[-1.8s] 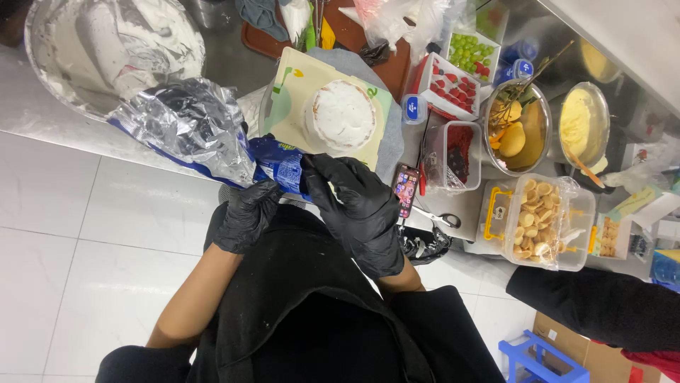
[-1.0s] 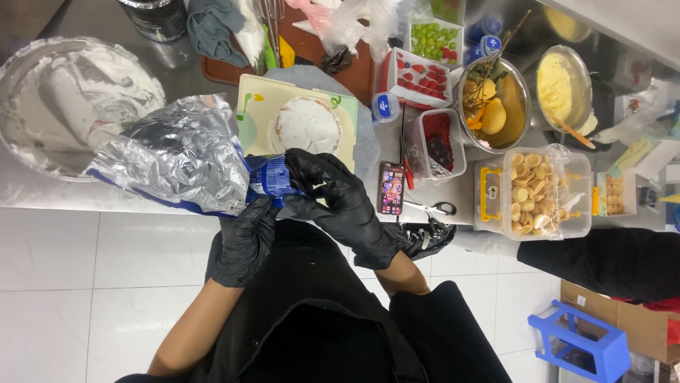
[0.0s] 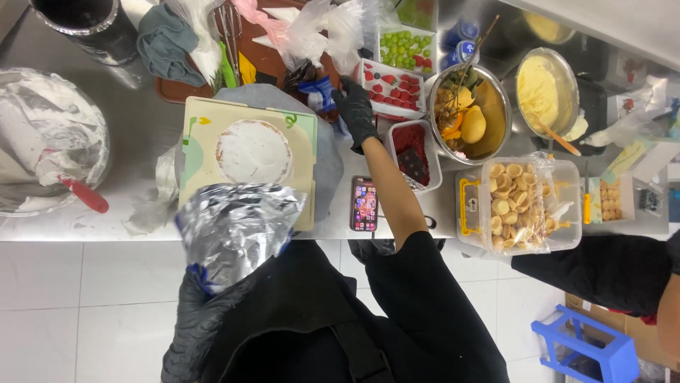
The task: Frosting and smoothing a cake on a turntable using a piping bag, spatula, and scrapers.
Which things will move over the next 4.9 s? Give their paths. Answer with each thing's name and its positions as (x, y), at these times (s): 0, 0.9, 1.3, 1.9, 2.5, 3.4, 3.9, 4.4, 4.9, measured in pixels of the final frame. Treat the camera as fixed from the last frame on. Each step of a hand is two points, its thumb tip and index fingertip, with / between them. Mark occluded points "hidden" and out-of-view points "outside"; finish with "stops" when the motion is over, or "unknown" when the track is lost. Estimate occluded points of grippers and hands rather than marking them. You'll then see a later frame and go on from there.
large silver and blue foil bag: (238, 232) (408, 297) hidden hidden hidden hidden hidden hidden hidden
piping bag of white cream: (163, 186) (163, 186) (163, 186) (163, 186) (138, 325) outside outside outside outside
left hand: (198, 261)/(225, 255) (346, 314)/(359, 285) (346, 308)/(352, 284) (198, 209)/(152, 190) (159, 302)/(158, 304) outside outside outside outside
right hand: (334, 91)/(342, 76) (406, 312)/(405, 306) (417, 259)/(422, 249) (345, 285)/(341, 284) (171, 298)/(155, 259) (113, 259)/(80, 231) (104, 211)/(74, 190) (6, 178)/outside outside

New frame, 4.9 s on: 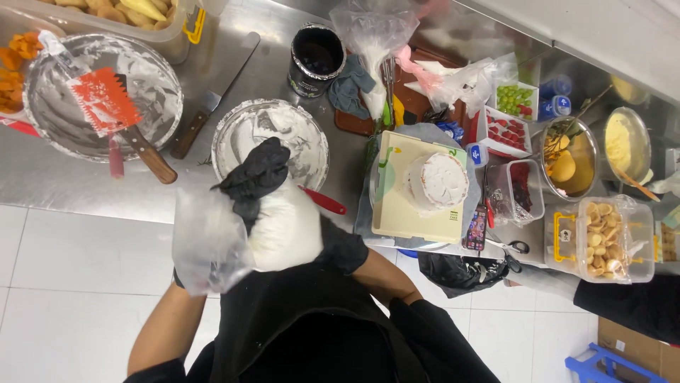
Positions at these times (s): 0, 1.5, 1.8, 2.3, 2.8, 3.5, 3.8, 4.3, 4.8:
piping bag of white cream: (278, 226) (305, 189) (264, 193) (249, 187) (364, 243) (536, 280) (536, 267) (536, 260) (541, 251)
square pale yellow cake board: (420, 188) (420, 188) (420, 188) (420, 188) (420, 188) (420, 188) (420, 188) (434, 179) (438, 181)
turntable covered with grey cloth: (419, 191) (419, 191) (419, 191) (419, 191) (419, 191) (419, 191) (419, 191) (441, 178) (445, 179)
left hand: (275, 180)/(278, 151) (291, 193)/(310, 173) (228, 136)/(256, 117) (181, 107)/(219, 123) (354, 214)/(356, 214) (539, 286)/(542, 249) (425, 217)/(410, 205) (438, 221)/(429, 190) (438, 263)/(439, 250)
right hand: (263, 187)/(254, 160) (298, 189)/(285, 170) (300, 193)/(285, 176) (332, 243)/(319, 230) (370, 234)/(369, 230) (568, 287)/(550, 278) (584, 264)/(564, 252) (548, 255)/(540, 253) (533, 252)/(550, 248)

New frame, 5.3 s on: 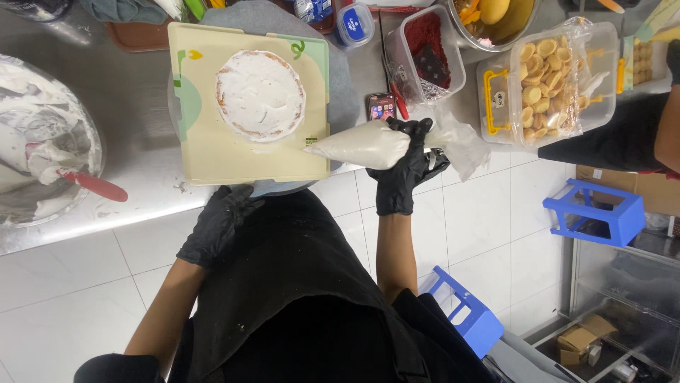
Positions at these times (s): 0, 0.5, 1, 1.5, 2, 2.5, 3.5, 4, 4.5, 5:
piping bag of white cream: (372, 145) (395, 142) (399, 145) (362, 135) (359, 140) (360, 140) (372, 129) (427, 150) (361, 146) (364, 147)
turntable covered with grey cloth: (260, 102) (256, 101) (260, 100) (252, 102) (252, 108) (245, 110) (249, 112) (255, 113) (258, 108) (248, 110)
left hand: (249, 186)/(255, 181) (166, 156)/(161, 142) (174, 161)/(152, 139) (149, 162)/(205, 154) (131, 165)/(187, 146) (141, 170)/(195, 153) (172, 169)/(226, 167) (146, 153)/(205, 149) (257, 179)/(259, 162) (164, 160)/(210, 152)
right hand: (426, 124)/(407, 126) (437, 126)/(418, 128) (449, 132)/(440, 116) (428, 118)/(403, 121) (421, 117)/(413, 122) (424, 116)/(407, 132) (436, 104)/(426, 109) (465, 142)/(453, 118) (414, 125)/(401, 130) (422, 128)/(414, 128)

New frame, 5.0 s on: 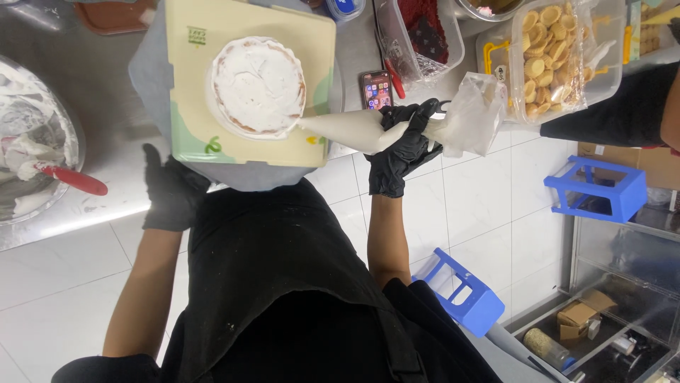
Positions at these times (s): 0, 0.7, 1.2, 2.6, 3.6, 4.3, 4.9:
piping bag of white cream: (363, 130) (368, 114) (373, 118) (352, 140) (368, 127) (385, 146) (354, 137)
square pale yellow cake board: (251, 85) (242, 91) (242, 87) (248, 82) (236, 83) stops
left hand: (152, 147)/(200, 138) (117, 129)/(190, 113) (150, 148)/(190, 133) (159, 147)/(204, 140) (129, 141)/(179, 120) (221, 162)/(224, 149) (142, 138)/(188, 127)
right hand: (424, 108)/(416, 109) (437, 80)/(414, 86) (438, 85)/(416, 100) (413, 117)/(406, 119) (436, 90)/(407, 108) (440, 127)/(438, 110) (418, 109)/(393, 127)

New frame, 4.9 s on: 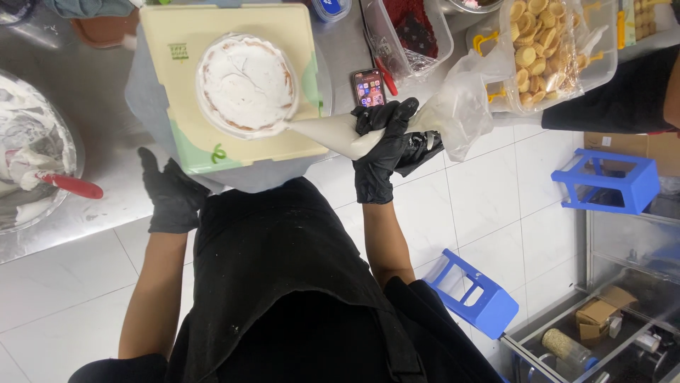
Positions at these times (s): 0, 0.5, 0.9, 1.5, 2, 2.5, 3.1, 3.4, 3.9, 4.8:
piping bag of white cream: (347, 135) (353, 117) (355, 107) (357, 108) (431, 127) (268, 101) (305, 114) (323, 107) (337, 75) (247, 63)
square pale yellow cake board: (234, 87) (240, 89) (235, 86) (241, 86) (239, 95) (237, 89) (242, 95) (246, 92) (245, 99) (249, 99)
turntable covered with grey cloth: (229, 91) (231, 89) (235, 88) (232, 90) (231, 93) (237, 91) (245, 97) (247, 97) (235, 97) (246, 100)
left hand: (144, 149)/(188, 137) (127, 150)/(181, 133) (123, 148)/(176, 130) (148, 153)/(193, 145) (150, 153)/(198, 141) (145, 151)/(200, 139) (133, 156)/(184, 136) (145, 150)/(194, 136) (174, 153)/(209, 145) (190, 162)/(230, 155)
right hand: (408, 103)/(386, 123) (413, 81)/(393, 96) (419, 68)/(401, 81) (418, 70)/(401, 78) (427, 75)/(404, 83) (273, 59)/(256, 76) (301, 77)/(291, 95) (319, 74)/(314, 83) (339, 35)/(344, 19) (233, 37)/(222, 58)

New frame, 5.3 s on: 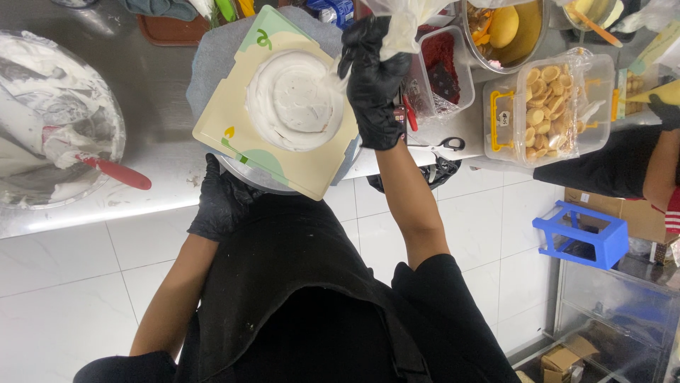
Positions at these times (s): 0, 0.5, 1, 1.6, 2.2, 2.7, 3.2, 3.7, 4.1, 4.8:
piping bag of white cream: (367, 55) (382, 82) (356, 61) (373, 52) outside outside stops
round white frosted cake: (296, 100) (297, 99) (300, 100) (314, 107) stops
square pale yellow cake board: (286, 103) (289, 100) (293, 103) (304, 110) stops
turntable covered with grey cloth: (280, 103) (281, 100) (285, 102) (296, 111) stops
left hand: (208, 156)/(247, 154) (214, 155)/(248, 152) (231, 163)/(261, 158) (220, 159)/(256, 157) (179, 263)/(199, 240) outside/(6, 207) outside outside outside (86, 215)/(82, 198)
right hand: (367, 47)/(368, 36) (431, 65)/(425, 37) (342, 44)/(333, 46) (404, 14)/outside outside outside outside outside outside (77, 222)/(52, 202)

